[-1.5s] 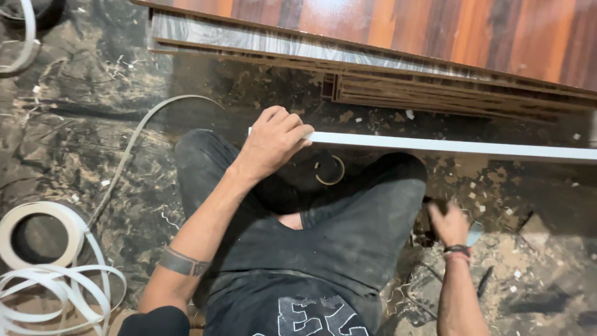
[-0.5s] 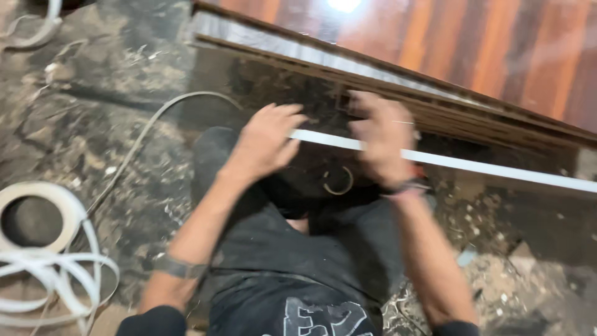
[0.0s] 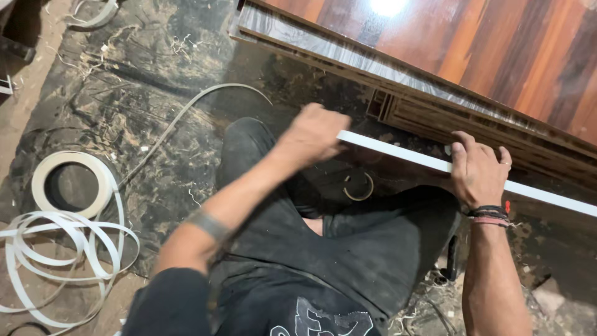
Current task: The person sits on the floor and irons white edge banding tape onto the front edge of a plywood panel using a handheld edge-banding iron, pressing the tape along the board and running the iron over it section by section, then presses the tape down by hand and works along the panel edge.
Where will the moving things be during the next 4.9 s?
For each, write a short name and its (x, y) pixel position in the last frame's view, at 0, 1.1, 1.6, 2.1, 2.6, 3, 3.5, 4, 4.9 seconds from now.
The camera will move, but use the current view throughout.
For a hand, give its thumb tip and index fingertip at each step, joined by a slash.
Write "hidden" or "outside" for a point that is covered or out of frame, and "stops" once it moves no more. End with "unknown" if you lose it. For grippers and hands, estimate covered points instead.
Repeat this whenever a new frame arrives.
reddish wood-grain panel with white banded edge: (485, 185) (475, 192) (466, 182) (355, 153) (326, 149) (296, 129) (288, 138) (286, 135) (281, 132)
slotted flat metal blade: hidden hidden hidden hidden hidden hidden (348, 180) (378, 198) (339, 101)
left hand: (345, 143)/(342, 129) (429, 160)/(409, 145) (326, 111)/(307, 108) (347, 108)/(328, 111) (406, 141)/(398, 113) (325, 103)/(318, 89) (357, 188)/(357, 168) (372, 206)/(386, 192) (384, 156)/(390, 155)
right hand: (458, 146)/(456, 134) (512, 161)/(507, 176) (468, 194)/(486, 178) (431, 181)/(452, 177) (441, 186)/(462, 179) (474, 181)/(481, 167) (544, 194)/(541, 190) (537, 194)/(530, 192) (560, 208)/(533, 198)

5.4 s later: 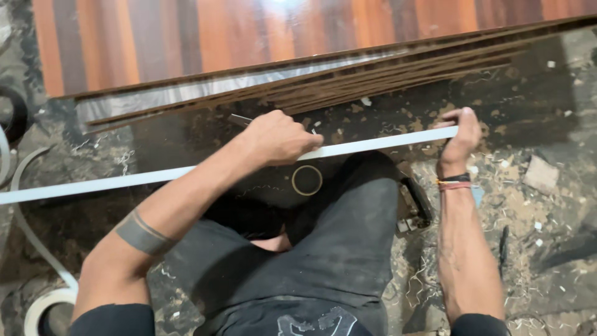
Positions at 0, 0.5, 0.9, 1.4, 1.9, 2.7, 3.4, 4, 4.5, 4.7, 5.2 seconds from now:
reddish wood-grain panel with white banded edge: (224, 173) (240, 169) (225, 166) (225, 166) (229, 169) (219, 168) (279, 161) (307, 156) (297, 155) (292, 158) (254, 165)
slotted flat metal blade: (242, 120) (420, 94) (383, 94) (328, 99) (430, 114) (273, 124) (489, 88) (509, 95) (424, 90) (440, 93) (301, 120)
left hand: (307, 146)/(311, 143) (484, 121)/(472, 123) (366, 106)/(372, 94) (276, 136)/(269, 102) (205, 179)/(200, 164) (190, 181)/(171, 171) (323, 151)/(309, 147) (272, 167)/(253, 160) (258, 169)/(239, 158) (206, 177)/(179, 165) (173, 184)/(137, 164)
right hand: (474, 107)/(450, 115) (500, 117)/(469, 97) (495, 94)/(510, 84) (342, 108)/(331, 92) (411, 138)/(391, 132) (262, 149)/(245, 151) (455, 124)/(429, 118) (494, 122)/(466, 117) (396, 129)/(372, 127) (397, 139)/(376, 126) (279, 149)/(257, 152)

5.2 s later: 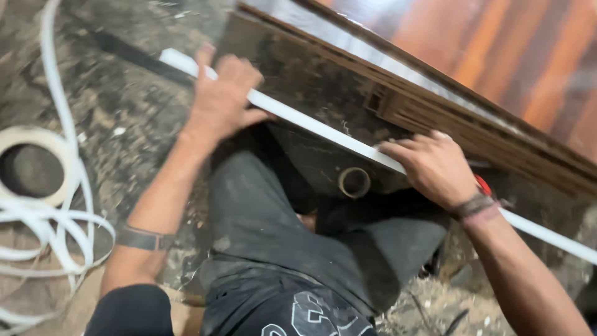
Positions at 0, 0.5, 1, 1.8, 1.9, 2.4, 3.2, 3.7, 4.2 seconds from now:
reddish wood-grain panel with white banded edge: (364, 154) (270, 138) (193, 154) (554, 215) (586, 218) outside (250, 159) stops
white edge banding strip: (56, 93) (56, 93) (56, 93) (56, 93) (56, 93) (56, 93) (61, 127) (169, 147) (303, 97)
slotted flat metal blade: (454, 149) (330, 87) (213, 40) (450, 223) (425, 215) (347, 239) (358, 255) (364, 264) (364, 264)
left hand: (268, 117)/(255, 77) (239, 93)/(178, 32) (221, 80)/(156, 22) (370, 105)/(351, 78) (373, 100)/(353, 71) (360, 96)/(340, 65) (88, 143)/(51, 133) (240, 137)/(246, 128) (227, 98)/(239, 73)
right hand: (403, 158)/(379, 146) (278, 92)/(266, 89) (227, 39)/(216, 26) (405, 188)/(405, 174) (394, 203)/(394, 191) (347, 243)/(351, 234) (350, 211)/(350, 196) (262, 175)/(249, 135) (388, 225)/(389, 215)

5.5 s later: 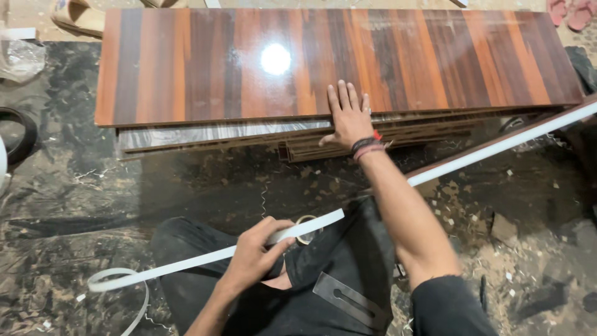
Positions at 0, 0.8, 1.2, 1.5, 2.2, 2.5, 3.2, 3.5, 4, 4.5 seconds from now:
reddish wood-grain panel with raw edge: (331, 63) (325, 77) (305, 79) (324, 99) (324, 110) (319, 112) (311, 169) (316, 173) (266, 200) (256, 202)
white edge banding strip: (215, 256) (205, 281) (181, 297) (166, 301) (146, 212) (146, 203) (138, 251) (69, 260) (266, 204) (258, 201)
left hand: (291, 239)/(291, 223) (280, 249)/(279, 237) (287, 248)/(286, 236) (288, 248)/(283, 233) (302, 170)/(283, 148) (299, 182)/(284, 162) (192, 265)/(182, 250) (97, 255)/(81, 241) (264, 223)/(264, 204) (255, 217)/(253, 197)
right hand: (322, 142)/(335, 84) (361, 121)/(347, 90) (381, 113)/(356, 82) (364, 144)/(340, 114) (317, 97)/(330, 37) (324, 98)/(329, 45) (330, 172)/(329, 160) (327, 178)/(329, 169) (250, 211)/(246, 192) (317, 199)/(318, 186)

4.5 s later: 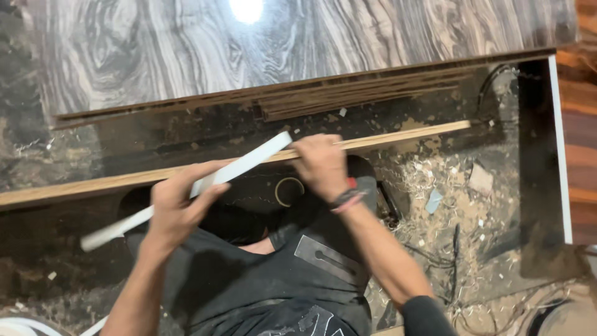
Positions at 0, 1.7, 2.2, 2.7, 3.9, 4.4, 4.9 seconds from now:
reddish wood-grain panel with raw edge: (224, 170) (209, 174) (221, 170) (235, 167) (227, 167) (210, 165) (219, 165)
white edge banding strip: (201, 185) (209, 180) (247, 171) (265, 167) (253, 167) (228, 173) (237, 172)
metal iron with black handle: (386, 205) (386, 205) (386, 205) (387, 207) (433, 132) (385, 131) (428, 123)
right hand: (293, 162)/(294, 148) (411, 142)/(409, 130) (406, 143)/(408, 129) (384, 189)/(388, 190) (442, 97)/(450, 105) (388, 100)/(398, 99) (433, 88)/(447, 94)

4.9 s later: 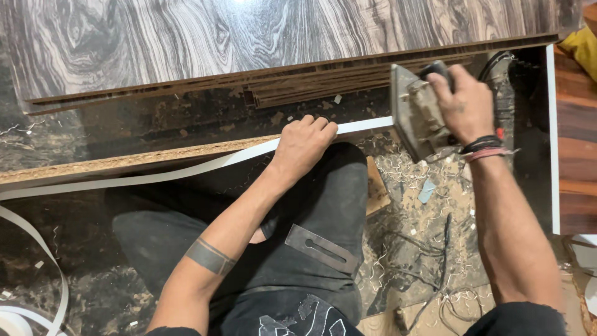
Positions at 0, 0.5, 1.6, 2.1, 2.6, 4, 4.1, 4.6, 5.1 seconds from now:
reddish wood-grain panel with raw edge: (205, 154) (180, 156) (191, 158) (169, 159) (187, 158) (128, 165) (137, 160) (150, 162) (147, 164)
white edge banding strip: (224, 161) (198, 174) (168, 172) (138, 177) (182, 156) (52, 179) (51, 177) (59, 179) (54, 181)
metal iron with black handle: (423, 112) (326, 123) (409, 115) (230, 151) (369, 120) (167, 158) (204, 147) (347, 125) (151, 167)
left hand: (329, 136)/(326, 135) (290, 141)/(285, 130) (246, 151)/(232, 149) (220, 155)/(205, 152) (204, 157)/(197, 147) (150, 165)/(140, 157) (149, 164)/(139, 157) (150, 165)/(140, 158) (148, 168)/(138, 158)
right hand: (429, 75)/(443, 81) (333, 84)/(353, 89) (423, 85)/(435, 83) (237, 123)/(247, 105) (385, 95)/(389, 84) (187, 123)/(199, 105) (228, 117)/(237, 98) (375, 93)/(381, 94) (158, 140)/(173, 124)

